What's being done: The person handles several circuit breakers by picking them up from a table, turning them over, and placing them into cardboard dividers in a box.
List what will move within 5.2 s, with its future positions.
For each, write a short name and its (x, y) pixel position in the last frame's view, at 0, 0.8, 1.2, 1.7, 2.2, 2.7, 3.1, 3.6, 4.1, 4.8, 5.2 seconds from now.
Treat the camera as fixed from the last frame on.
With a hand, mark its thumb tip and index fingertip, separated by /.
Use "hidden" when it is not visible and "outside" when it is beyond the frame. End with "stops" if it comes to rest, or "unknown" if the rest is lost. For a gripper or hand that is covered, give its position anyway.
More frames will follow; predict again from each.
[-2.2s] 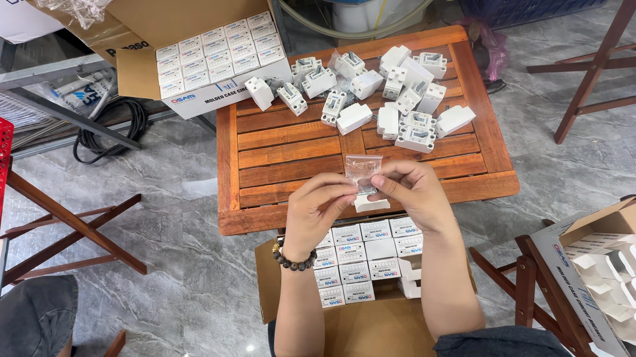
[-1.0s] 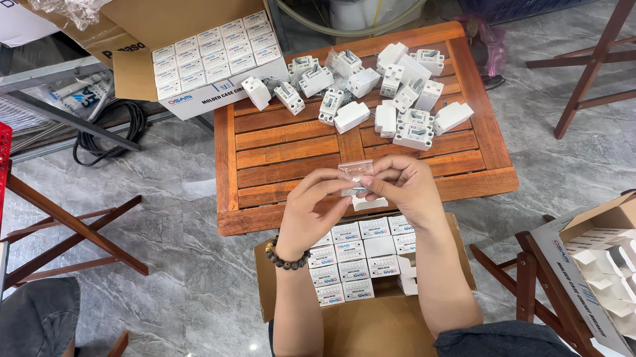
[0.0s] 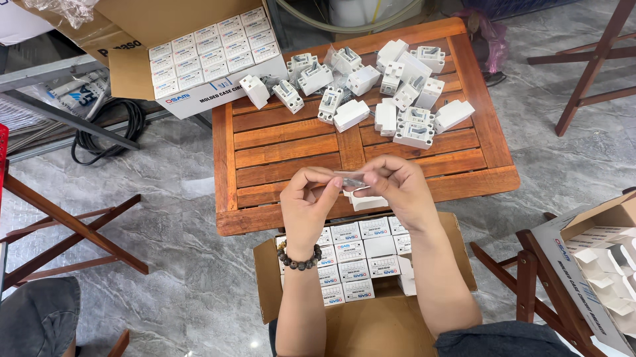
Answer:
small clear bag of screws: (352, 181) (347, 183) (352, 176) (373, 184) hidden hidden hidden hidden hidden hidden hidden
small white product box with breaker: (368, 198) (368, 198) (368, 198) (378, 190) (378, 188) (367, 189) (368, 190) (364, 182) stops
left hand: (338, 177)/(335, 180) (337, 182)/(340, 175) (347, 179)/(341, 168) (370, 183)/(373, 180) (363, 184)/(373, 175) (330, 187)/(337, 177) (359, 213)/(359, 181) (352, 181)/(357, 173) (350, 175)/(356, 171) (357, 177)/(357, 168) (368, 194)/(362, 167)
right hand: (362, 177)/(359, 172) (352, 178)/(349, 176) (376, 166)/(373, 164) (383, 193)/(380, 171) (380, 196)/(380, 167) (388, 181)/(377, 177) (391, 184)/(370, 183) (377, 184)/(371, 163) (373, 171)/(367, 165) (373, 169)/(368, 165) (395, 174)/(399, 160)

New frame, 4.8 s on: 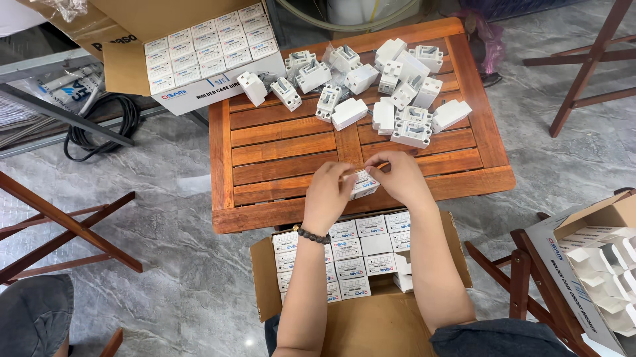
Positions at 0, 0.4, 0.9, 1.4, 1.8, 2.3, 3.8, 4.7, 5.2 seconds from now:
small white product box with breaker: (364, 184) (364, 182) (384, 281) (390, 270) (388, 282) hidden (390, 298) stops
small empty white product box: (403, 264) (403, 264) (403, 264) (403, 264) (403, 264) (414, 265) (350, 179) stops
white circuit breaker: (252, 87) (252, 87) (252, 87) (252, 87) (252, 87) (252, 87) (252, 87) (248, 108) (284, 112)
left hand: (354, 177)/(355, 168) (365, 194)/(359, 167) (377, 283)/(373, 254) (388, 289)/(392, 255) (382, 288)/(388, 283) (415, 277)/(408, 258) (284, 132)/(268, 100) (246, 122)/(238, 109) (276, 133)/(261, 113)
right hand: (370, 169)/(366, 165) (393, 174)/(397, 161) (405, 177)/(413, 163) (406, 183)/(410, 166) (405, 186)/(408, 167) (406, 187)/(408, 170) (400, 184)/(408, 167) (393, 187)/(401, 166) (388, 194)/(392, 170)

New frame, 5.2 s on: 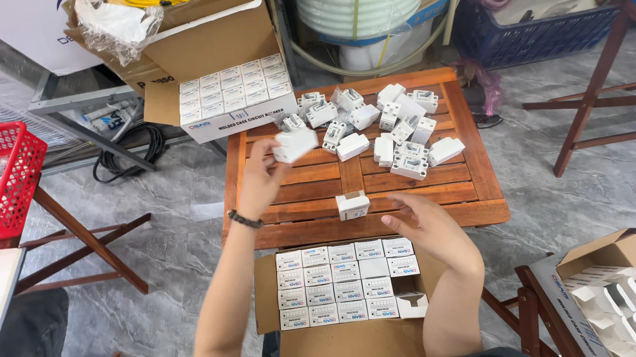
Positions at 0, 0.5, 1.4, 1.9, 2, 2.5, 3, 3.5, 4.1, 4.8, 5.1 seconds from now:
white circuit breaker: (295, 145) (386, 205) (364, 212) (364, 214) (363, 215) (336, 210) (339, 210) (366, 212) (336, 211) (359, 214) (359, 221)
left hand: (287, 163)/(276, 145) (366, 225)/(363, 199) (357, 228)/(354, 197) (359, 231)/(358, 200) (357, 231)/(357, 199) (357, 211)/(334, 182) (315, 217)/(340, 187) (352, 236)/(363, 183) (351, 207)/(336, 187) (334, 230)/(353, 182) (360, 229)/(357, 186)
right hand: (384, 219)/(389, 198) (385, 218)/(393, 174) (345, 219)/(365, 184) (376, 209)/(369, 196) (382, 205)/(368, 196) (376, 246)/(344, 187) (362, 239)/(346, 188) (370, 205)/(369, 193) (370, 239)/(340, 188) (347, 213)/(362, 196) (372, 218)/(361, 202)

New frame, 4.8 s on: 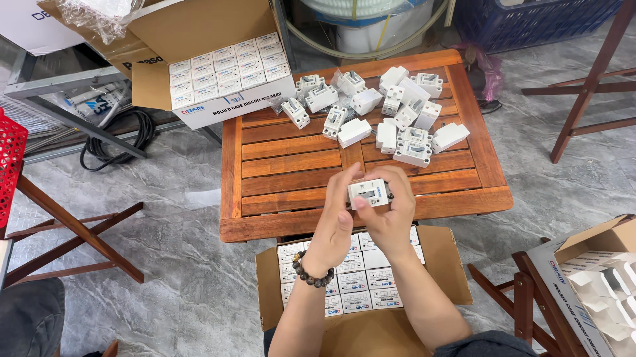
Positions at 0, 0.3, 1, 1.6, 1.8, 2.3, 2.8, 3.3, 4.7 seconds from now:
white circuit breaker: (369, 194) (369, 201) (357, 194) (385, 186) (380, 181) (381, 195) (378, 204) (383, 203) (371, 195)
left hand: (341, 211)/(358, 163) (367, 211)/(362, 167) (343, 208)/(349, 172) (384, 220)/(367, 182) (386, 215)/(361, 179) (371, 224)/(366, 200) (373, 238)/(360, 208) (377, 243)/(364, 209) (362, 212)/(352, 173)
right hand: (352, 194)/(367, 177) (379, 199)/(366, 184) (379, 209)/(360, 172) (388, 208)/(415, 161) (374, 215)/(408, 157) (379, 236)/(396, 175) (385, 237)/(389, 179) (395, 240)/(398, 175) (377, 210)/(379, 177)

